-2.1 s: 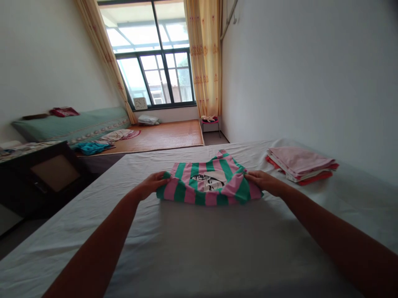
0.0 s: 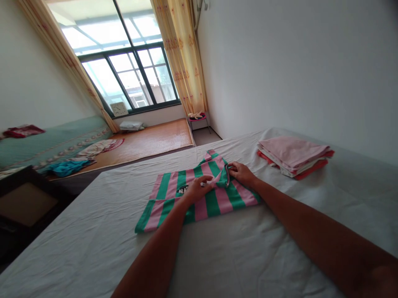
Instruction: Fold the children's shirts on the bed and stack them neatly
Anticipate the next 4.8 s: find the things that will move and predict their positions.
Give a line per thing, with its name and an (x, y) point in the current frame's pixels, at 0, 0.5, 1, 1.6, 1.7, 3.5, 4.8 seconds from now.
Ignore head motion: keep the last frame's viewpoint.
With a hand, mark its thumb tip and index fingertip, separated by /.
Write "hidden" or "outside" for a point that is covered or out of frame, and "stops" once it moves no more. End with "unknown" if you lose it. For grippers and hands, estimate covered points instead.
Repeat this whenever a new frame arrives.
left hand: (212, 185)/(213, 179) (204, 178)/(205, 177) (210, 189)/(213, 189) (210, 194)/(216, 197) (208, 191)/(214, 193) (145, 208)/(149, 199) (179, 210)/(185, 199)
right hand: (228, 171)/(226, 168) (227, 170)/(227, 164) (233, 173)/(229, 169) (231, 178)/(226, 177) (228, 180)/(221, 179) (242, 190)/(234, 187) (218, 201)/(209, 192)

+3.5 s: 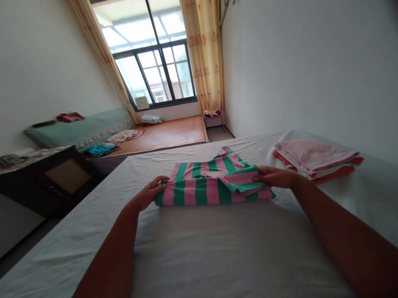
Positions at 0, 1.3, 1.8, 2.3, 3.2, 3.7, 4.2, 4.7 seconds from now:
green and pink striped shirt: (211, 182) (212, 182) (212, 185) (212, 187) (211, 190) (213, 190) (214, 190) (202, 187)
left hand: (168, 186)/(170, 180) (195, 193)/(200, 185) (179, 165)/(181, 162) (176, 164)/(178, 163) (168, 187)/(173, 185) (228, 197)/(229, 186) (216, 176)/(214, 166) (228, 194)/(228, 180)
right hand: (255, 182)/(247, 179) (231, 190)/(223, 182) (232, 151)/(229, 144) unknown

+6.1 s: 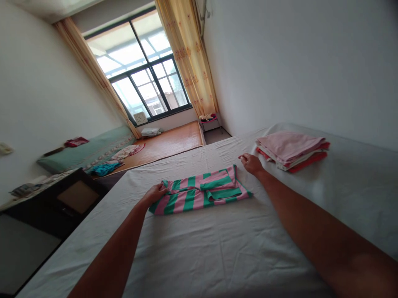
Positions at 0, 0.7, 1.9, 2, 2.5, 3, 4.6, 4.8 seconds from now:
green and pink striped shirt: (199, 192) (226, 190) (220, 188) (218, 189) (212, 168) (286, 140) (281, 142) (278, 143)
light pink shirt: (291, 145) (291, 145) (291, 145) (291, 145) (291, 145) (291, 145) (283, 158) (281, 157)
white shirt: (289, 165) (289, 165) (289, 165) (289, 165) (289, 165) (289, 165) (280, 163) (281, 161)
red shirt with lettering: (307, 162) (307, 162) (307, 162) (307, 162) (307, 162) (307, 162) (290, 165) (285, 166)
left hand: (169, 189)/(167, 191) (233, 167)/(230, 166) (209, 190)/(211, 181) (208, 189)/(210, 182) (196, 180)/(199, 176) (200, 183)/(203, 179) (206, 188)/(208, 183) (205, 190)/(208, 184)
right hand: (242, 158)/(239, 158) (242, 159)/(238, 160) (224, 173)/(227, 164) (222, 175)/(225, 167) (220, 151)/(221, 148) (304, 136)/(318, 122) (303, 142)/(308, 147) (297, 148)/(300, 150)

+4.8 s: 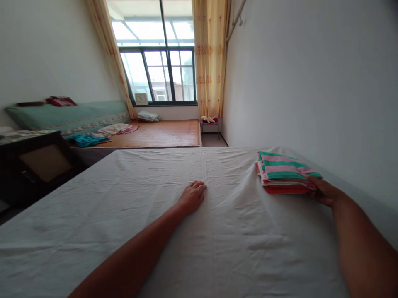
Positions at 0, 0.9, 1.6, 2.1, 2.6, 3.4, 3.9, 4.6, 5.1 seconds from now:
green and pink striped shirt: (285, 166) (84, 205) (69, 217) (48, 236) (23, 259) (10, 277) stops
light pink shirt: (283, 180) (73, 208) (64, 214) (53, 237) (40, 265) stops
white shirt: (281, 184) (101, 201) (95, 202) (85, 223) (73, 247) (73, 247) (96, 223) (35, 174) (1, 155)
rust orange shirt: hidden (111, 189) (103, 199) (99, 205) (94, 212) (113, 133) (146, 173) (137, 179) (110, 156)
red shirt with lettering: (286, 190) (109, 197) (87, 187) (113, 159) (113, 193) stops
left hand: (204, 193)/(207, 187) (100, 197)/(104, 193) (73, 221)/(89, 210) unknown
right hand: (302, 176)/(304, 178) (122, 174)/(127, 177) (126, 146)/(136, 144) (122, 96)/(129, 95) (114, 195)/(114, 194) (131, 129)/(133, 127) (164, 141)/(165, 139) (151, 147)/(152, 143) (125, 122)/(124, 119)

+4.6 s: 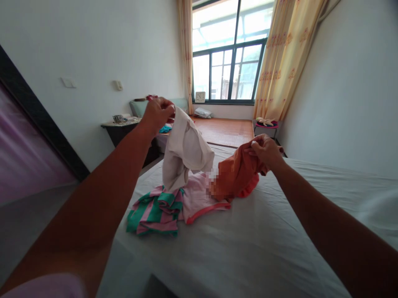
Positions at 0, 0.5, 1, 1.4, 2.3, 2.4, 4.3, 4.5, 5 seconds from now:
green and pink striped shirt: (157, 212) (157, 212) (157, 212) (157, 212) (157, 212) (157, 212) (157, 212) (169, 201) (171, 196)
light pink shirt: (200, 199) (200, 199) (200, 199) (199, 199) (202, 139) (204, 142) (211, 173) stops
white shirt: (183, 151) (167, 133) (168, 160) (172, 170) (169, 166) (168, 166) (191, 171) (178, 162) (178, 162)
rust orange shirt: (236, 172) (225, 147) (225, 158) stops
red shirt with lettering: (249, 185) (249, 185) (249, 185) (249, 185) (249, 185) (249, 185) (239, 180) (225, 143) (223, 180)
left hand: (173, 108)/(174, 108) (140, 95)/(141, 95) (155, 135)/(155, 132) (158, 151)/(158, 151) (172, 130)/(170, 130) (171, 132)/(169, 131) (186, 164)/(189, 160) (207, 211)/(214, 197) (202, 176)/(205, 165)
right hand: (251, 144)/(253, 141) (241, 117)/(241, 114) (203, 187)/(200, 185) (203, 181)/(202, 182) (215, 126)/(217, 126) (216, 129)/(217, 129) (237, 167)/(242, 168) (245, 114)/(243, 121) (230, 138)/(229, 133)

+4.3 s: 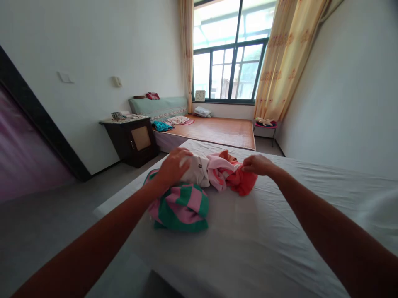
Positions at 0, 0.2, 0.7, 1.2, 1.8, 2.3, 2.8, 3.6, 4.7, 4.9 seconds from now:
green and pink striped shirt: (180, 207) (172, 199) (174, 193) stops
light pink shirt: (218, 171) (218, 171) (218, 171) (218, 171) (219, 167) (205, 161) stops
white shirt: (193, 170) (180, 160) stops
red shirt with lettering: (243, 178) (230, 141) (229, 178) (227, 177) (297, 178) (298, 191) (321, 189) (303, 183) (304, 185) (321, 193)
left hand: (190, 162)/(193, 158) (211, 209)/(217, 196) (206, 174)/(209, 163) (201, 172)/(205, 165) (225, 184)/(232, 180) (236, 168)/(238, 161) (253, 161)/(253, 162) (255, 186)/(260, 183) (257, 190)/(262, 188) (265, 195)/(268, 194)
right hand: (241, 166)/(245, 167) (251, 112)/(248, 119) (236, 136)/(235, 131) (238, 183)/(235, 176) (347, 151)/(350, 147) (354, 195)/(358, 182) outside (367, 223)/(352, 205) (361, 230)/(354, 224) outside/(387, 231)

